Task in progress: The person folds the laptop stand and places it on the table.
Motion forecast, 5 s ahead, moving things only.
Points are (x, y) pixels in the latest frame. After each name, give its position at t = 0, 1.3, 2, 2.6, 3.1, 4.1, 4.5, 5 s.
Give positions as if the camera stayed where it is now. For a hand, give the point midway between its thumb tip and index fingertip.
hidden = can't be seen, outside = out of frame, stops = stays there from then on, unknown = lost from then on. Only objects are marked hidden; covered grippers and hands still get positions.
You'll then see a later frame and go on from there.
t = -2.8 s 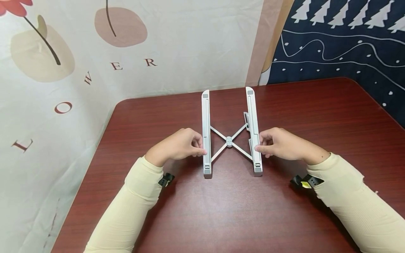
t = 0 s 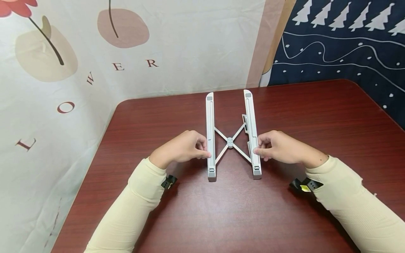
silver folding laptop stand: (230, 141) (231, 142) (231, 143) (231, 143) (231, 144) (232, 145) (233, 146) (234, 149)
left hand: (201, 157) (203, 159) (206, 161) (208, 162) (209, 164) (213, 166) (214, 167) (217, 169)
right hand: (251, 154) (251, 156) (250, 158) (248, 160) (247, 161) (245, 163) (243, 164) (241, 167)

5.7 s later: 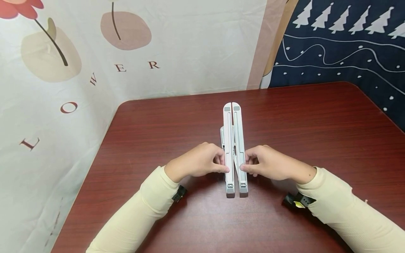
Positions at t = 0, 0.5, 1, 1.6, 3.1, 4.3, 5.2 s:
right hand: (239, 170) (237, 173) (237, 173) (237, 172) (245, 138) (232, 103) (227, 108)

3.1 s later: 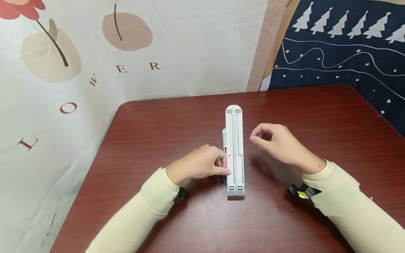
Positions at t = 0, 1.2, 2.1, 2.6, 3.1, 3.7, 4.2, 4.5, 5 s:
silver folding laptop stand: (234, 153) (234, 153) (235, 154) (235, 154) (234, 155) (231, 153) (226, 150) stops
left hand: (221, 173) (220, 174) (221, 174) (222, 170) (221, 169) (217, 167) (211, 161) stops
right hand: (246, 139) (233, 105) (228, 109) (227, 109) (228, 109) (232, 109) (234, 109) (232, 108) (238, 104)

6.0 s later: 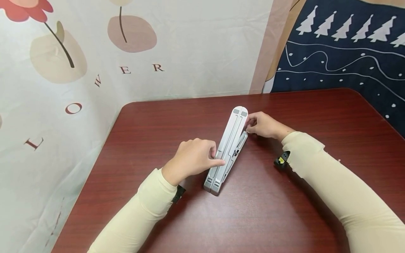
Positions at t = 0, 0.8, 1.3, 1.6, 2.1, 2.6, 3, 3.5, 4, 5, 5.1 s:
left hand: (212, 162) (212, 162) (212, 162) (212, 162) (213, 163) (213, 162) (212, 158) (211, 154) (209, 150) (206, 145) (206, 145)
right hand: (241, 129) (240, 134) (240, 134) (241, 134) (242, 135) (242, 136) (245, 138) (248, 140) (250, 143) (254, 153) (255, 154)

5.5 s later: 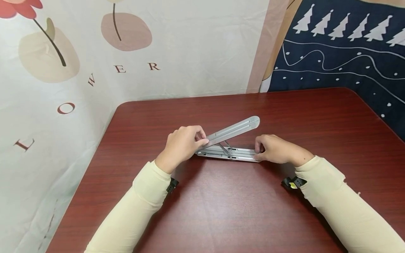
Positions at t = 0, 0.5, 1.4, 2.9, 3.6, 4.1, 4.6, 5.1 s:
silver folding laptop stand: (228, 143) (228, 142) (229, 141) (227, 154) (228, 158) (227, 160) stops
left hand: (201, 141) (199, 138) (201, 132) (208, 132) (212, 132) (214, 134) (216, 135) (207, 134)
right hand: (251, 156) (250, 157) (245, 162) (234, 180) (229, 188) (227, 191) (226, 194) (232, 173)

